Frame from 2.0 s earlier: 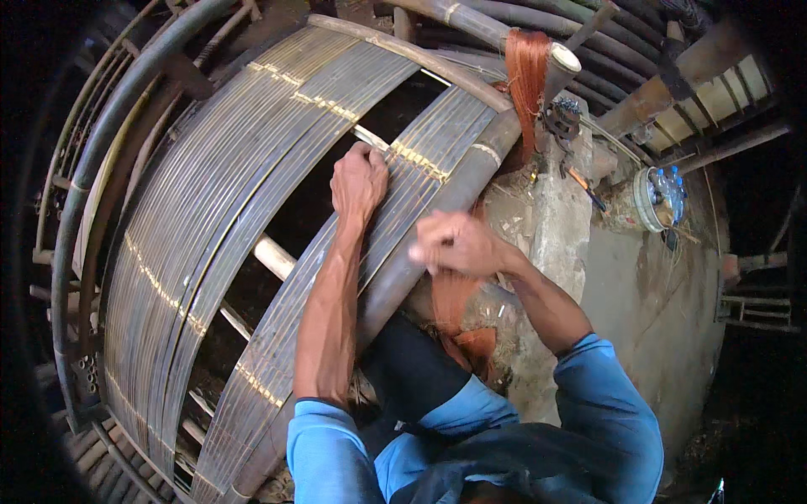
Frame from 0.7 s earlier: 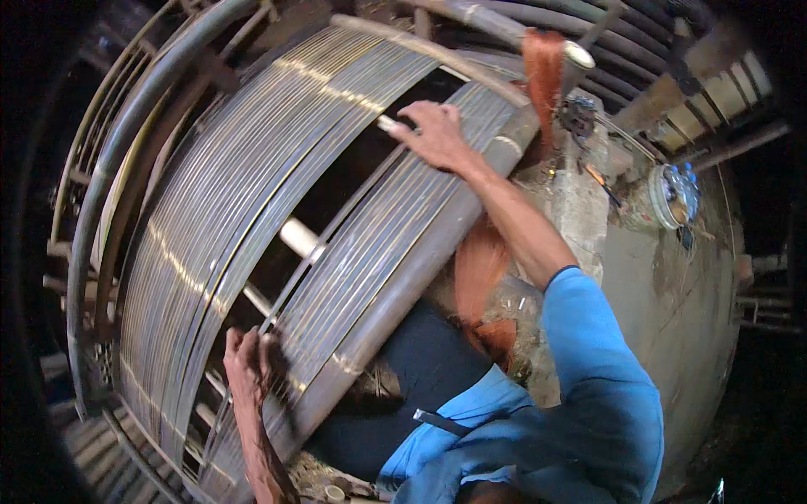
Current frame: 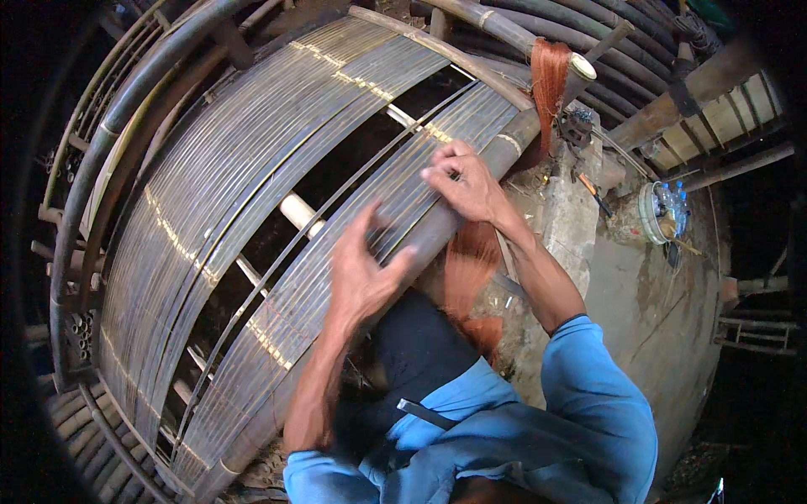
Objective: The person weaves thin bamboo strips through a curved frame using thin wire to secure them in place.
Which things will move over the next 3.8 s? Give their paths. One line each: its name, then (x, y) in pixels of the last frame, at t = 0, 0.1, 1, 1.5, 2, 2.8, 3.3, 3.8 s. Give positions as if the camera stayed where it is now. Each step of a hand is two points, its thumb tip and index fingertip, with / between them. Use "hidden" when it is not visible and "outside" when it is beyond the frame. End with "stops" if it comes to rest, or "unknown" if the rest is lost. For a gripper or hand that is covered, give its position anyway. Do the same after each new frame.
thin bamboo strip: (250, 297) (250, 297) (250, 297) (272, 279) (266, 291) (266, 294) (263, 297) (251, 308)
thin copper-colored wire: (431, 161) (404, 198) (400, 132) (476, 132) (536, 183) (429, 140) (441, 127) hidden
left hand: (399, 246)/(381, 211) (439, 220)/(421, 181) (395, 129)/(394, 129) (369, 151)/(359, 160) (378, 155)/(371, 167) (384, 156)/(378, 169) (389, 154)/(383, 167) (371, 189)/(356, 179)
right hand: (427, 180)/(434, 177) (407, 183)/(407, 178) (404, 120)/(417, 130) (525, 130)/(517, 143) (744, 276)/(740, 262) (428, 149)/(441, 144) (456, 88)/(448, 107) (558, 163)/(547, 163)

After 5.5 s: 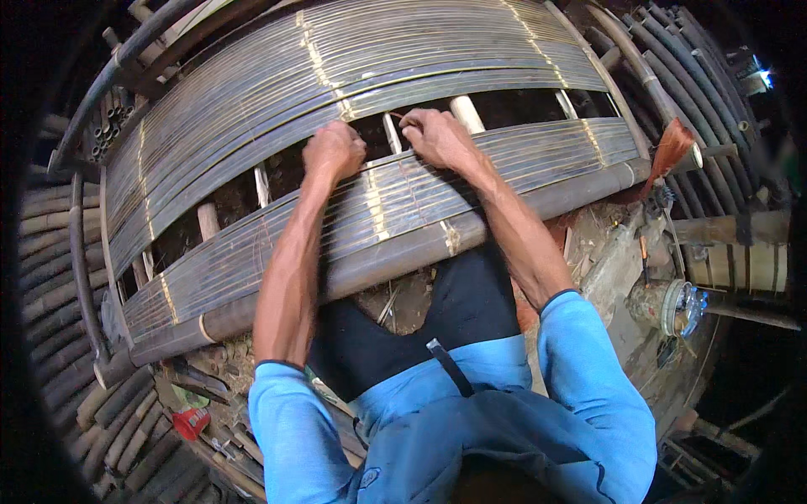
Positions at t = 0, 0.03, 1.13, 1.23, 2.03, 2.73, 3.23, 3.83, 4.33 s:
thin copper-colored wire: (396, 120) (395, 118) (403, 171) (399, 195) (361, 214) (350, 300) (369, 375) stops
thin copper-colored wire: (265, 246) (265, 246) (265, 246) (265, 246) (265, 246) (268, 266) (270, 280) (207, 291) (268, 188)
left hand: (357, 141)/(354, 145) (365, 139)/(364, 145) (154, 370)/(134, 351) (216, 311)/(185, 276) (284, 374)/(313, 380) (299, 416)/(317, 418) (307, 328)/(286, 313) (129, 416)/(138, 419) (246, 202)/(247, 196)
right hand: (409, 129)/(405, 125) (407, 132)/(403, 127) (408, 156)/(409, 161) (396, 182)/(405, 184) (375, 127)/(395, 149) (365, 272)/(401, 254) (379, 379)/(375, 351) (290, 180)/(297, 169) (289, 184)/(285, 172)

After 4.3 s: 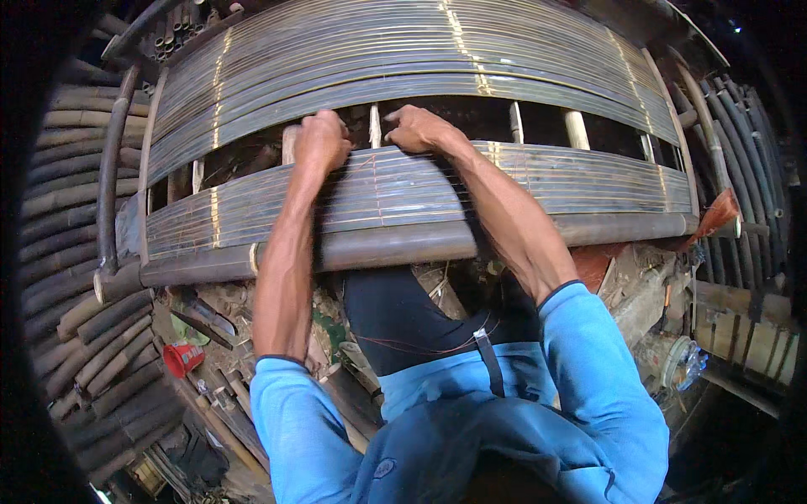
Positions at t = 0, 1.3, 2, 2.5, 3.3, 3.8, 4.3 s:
thin copper-colored wire: (366, 132) (341, 147) (333, 213) (310, 207) (301, 218) (255, 215) (255, 215)
thin copper-colored wire: hidden (184, 225) (184, 225) (184, 225) (182, 242) (181, 261) (192, 203)
left hand: (339, 138)/(340, 133) (251, 234)/(249, 241) (328, 241)/(291, 235) (300, 264)/(305, 267) (186, 285)/(177, 287) (169, 338)/(179, 341) (142, 215)/(143, 205)
right hand: (391, 135)/(385, 123) (412, 100)/(417, 103) (408, 141)/(426, 147) (380, 168)/(382, 141) (340, 337)/(359, 306) (283, 207)/(290, 202) (240, 171)/(236, 159)

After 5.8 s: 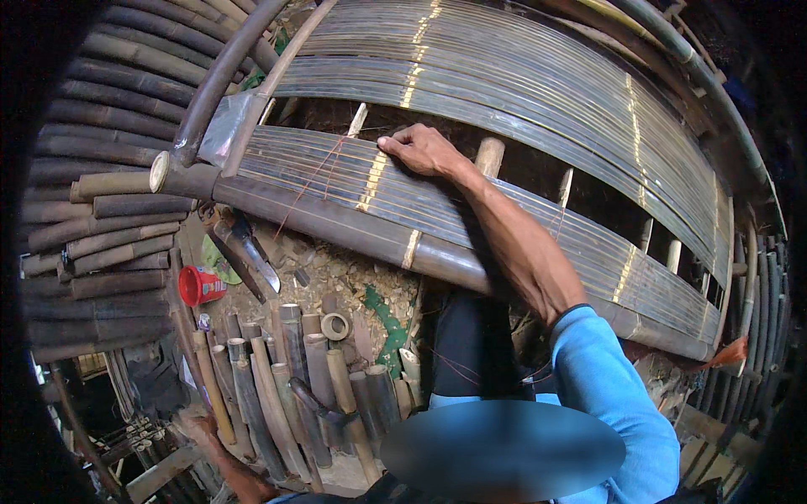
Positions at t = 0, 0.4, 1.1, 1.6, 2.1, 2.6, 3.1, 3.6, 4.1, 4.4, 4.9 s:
thin bamboo strip: hidden hidden hidden (605, 188) (611, 184) (586, 170) (573, 162) (577, 180) (588, 174) (583, 177) (624, 204)
thin copper-colored wire: (303, 192) (321, 173) (297, 172) (280, 194) (339, 166) (339, 166) (339, 166) (339, 166) (339, 166) (339, 166) hidden
left hand: (200, 405)/(189, 413) (283, 230)/(277, 218) (203, 197)/(212, 221) (200, 256)/(206, 273) (266, 196)/(239, 175) (353, 115)/(321, 93) (356, 115)/(333, 94) (347, 115)/(332, 115) (357, 115)/(337, 120) (351, 120)/(330, 124) (453, 158)/(450, 127)
right hand: (380, 140)/(390, 153) (387, 147)/(404, 164) (406, 145)/(414, 139) (490, 123)/(491, 115) (542, 160)/(550, 139) (569, 176)/(578, 160) (568, 166)/(566, 153) (578, 187)/(601, 184) (589, 183)/(604, 182) (582, 188)/(595, 185) (680, 247)/(690, 246)

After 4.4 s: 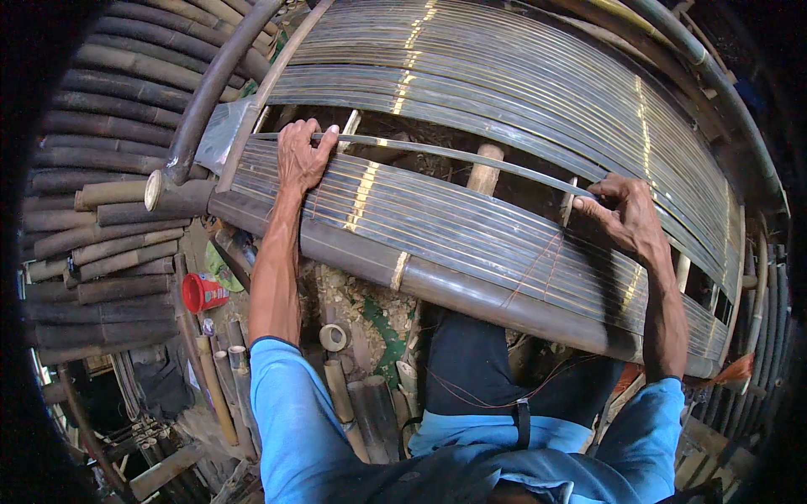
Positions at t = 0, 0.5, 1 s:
thin bamboo strip: (583, 193) (625, 217) (608, 228)
left hand: (337, 131)/(315, 136) (444, 171)/(440, 138) (458, 162)/(446, 154)
right hand: (581, 204)/(595, 199) (681, 259)/(692, 257) (671, 277)/(680, 280)

